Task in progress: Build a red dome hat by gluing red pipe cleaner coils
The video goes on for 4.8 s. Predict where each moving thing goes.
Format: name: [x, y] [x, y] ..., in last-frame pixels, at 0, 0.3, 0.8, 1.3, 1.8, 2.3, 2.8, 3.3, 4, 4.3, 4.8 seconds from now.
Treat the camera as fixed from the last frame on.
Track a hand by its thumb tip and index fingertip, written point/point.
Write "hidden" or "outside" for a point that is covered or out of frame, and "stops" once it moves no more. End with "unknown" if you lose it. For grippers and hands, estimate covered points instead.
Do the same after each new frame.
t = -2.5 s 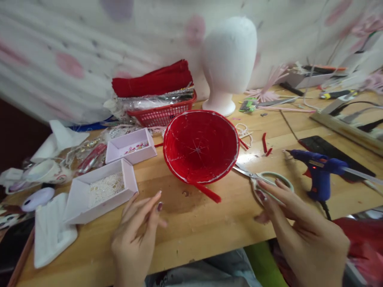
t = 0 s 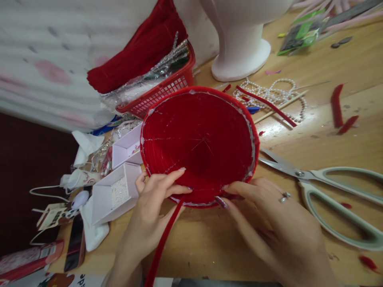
red pipe cleaner dome hat: [199, 147] [198, 148] [195, 152] [191, 160] [185, 172] [189, 180] [183, 179] [182, 179] [181, 180] [179, 180] [182, 180]
left hand: [182, 197]/[184, 169] [186, 203]/[171, 163] [175, 217]/[138, 171] [127, 218]/[126, 217] [117, 221]/[125, 244] unknown
right hand: [231, 199]/[224, 192] [230, 201]/[223, 195] [230, 201]/[222, 198] [229, 204]/[227, 204] [234, 207]/[230, 213] [244, 208]/[235, 210] [238, 213]/[228, 216] [237, 217]/[228, 219] [236, 219]/[228, 223] stops

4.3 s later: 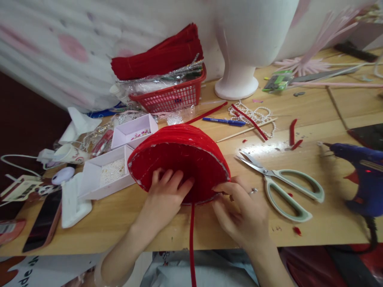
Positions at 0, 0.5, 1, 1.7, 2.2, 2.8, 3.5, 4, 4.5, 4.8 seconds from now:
red pipe cleaner dome hat: [179, 163] [180, 164] [184, 165] [186, 168] [194, 157] [201, 145] [202, 150] [201, 152] [193, 154] [193, 154]
left hand: [180, 186]/[191, 179] [179, 183]/[191, 178] [93, 195]/[108, 214] [156, 184]/[159, 199] [81, 201]/[97, 188] [130, 204]/[128, 211] [178, 126]/[175, 118] [164, 109]/[161, 103] [99, 62]/[124, 117] unknown
right hand: [221, 193]/[214, 193] [221, 193]/[213, 193] [225, 192]/[218, 190] [224, 193]/[218, 190] [227, 182]/[222, 167] [233, 183]/[236, 170] [229, 182]/[221, 185] [224, 184]/[219, 193] [249, 202]/[242, 200] unknown

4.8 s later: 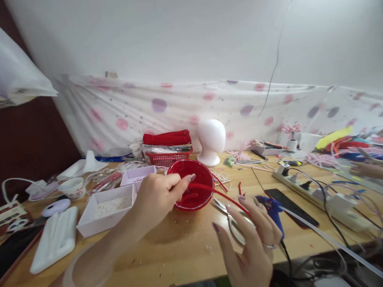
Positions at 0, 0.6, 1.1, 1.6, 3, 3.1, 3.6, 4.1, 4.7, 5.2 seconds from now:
red pipe cleaner dome hat: [191, 184] [191, 184] [191, 184] [191, 184] [191, 184] [191, 184] [191, 184] [191, 184] [191, 192] [191, 201]
long red pipe cleaner: [224, 196] [211, 216] [181, 187] [104, 111] [156, 163] [146, 153] [236, 203] [212, 180] [215, 182] [219, 188]
left hand: [190, 177]/[173, 204] [200, 191]/[180, 223] [124, 149]/[110, 167] [72, 137]/[59, 162] [109, 140]/[100, 156] [106, 137]/[97, 154] [200, 152]/[186, 169] [170, 150]/[165, 144] [184, 155]/[182, 143] [184, 149]/[173, 143]
right hand: [219, 221]/[223, 208] [217, 215]/[208, 218] [252, 216]/[244, 219] [238, 200]/[235, 198] [256, 233]/[247, 236] [256, 231]/[252, 240] [218, 196]/[221, 178] [213, 182]/[211, 187] [210, 190]/[209, 184] [213, 193]/[211, 191]

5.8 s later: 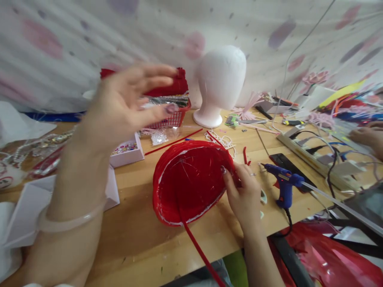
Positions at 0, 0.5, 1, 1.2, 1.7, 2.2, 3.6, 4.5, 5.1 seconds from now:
long red pipe cleaner: [229, 162] [228, 199] [238, 208] [238, 211] [231, 209] [232, 209] [231, 212] hidden hidden
left hand: [175, 97]/[174, 82] [212, 143]/[222, 152] [215, 144]/[227, 150] [216, 146]/[227, 151] [219, 147]/[225, 151] [219, 148]/[226, 150] [221, 147]/[225, 148] [213, 142]/[220, 151] [212, 143]/[216, 152]
right hand: [226, 170]/[222, 164] [186, 189]/[180, 183] [190, 186]/[182, 177] [189, 186]/[181, 179] [187, 186]/[179, 176] [186, 185]/[178, 180] [177, 191]/[184, 173] [199, 179]/[195, 171] [194, 179]/[192, 173]

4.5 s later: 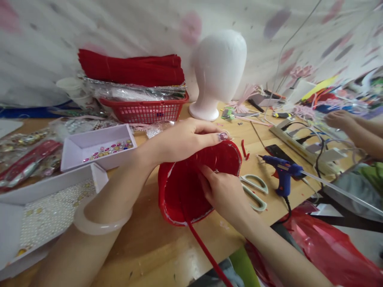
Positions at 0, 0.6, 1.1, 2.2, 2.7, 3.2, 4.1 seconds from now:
right hand: [204, 176]/[198, 168] [198, 176]/[194, 170] [197, 176]/[192, 172] [195, 177]/[193, 178] [198, 180]/[189, 174] [201, 181]/[189, 175] [203, 185]/[190, 177]

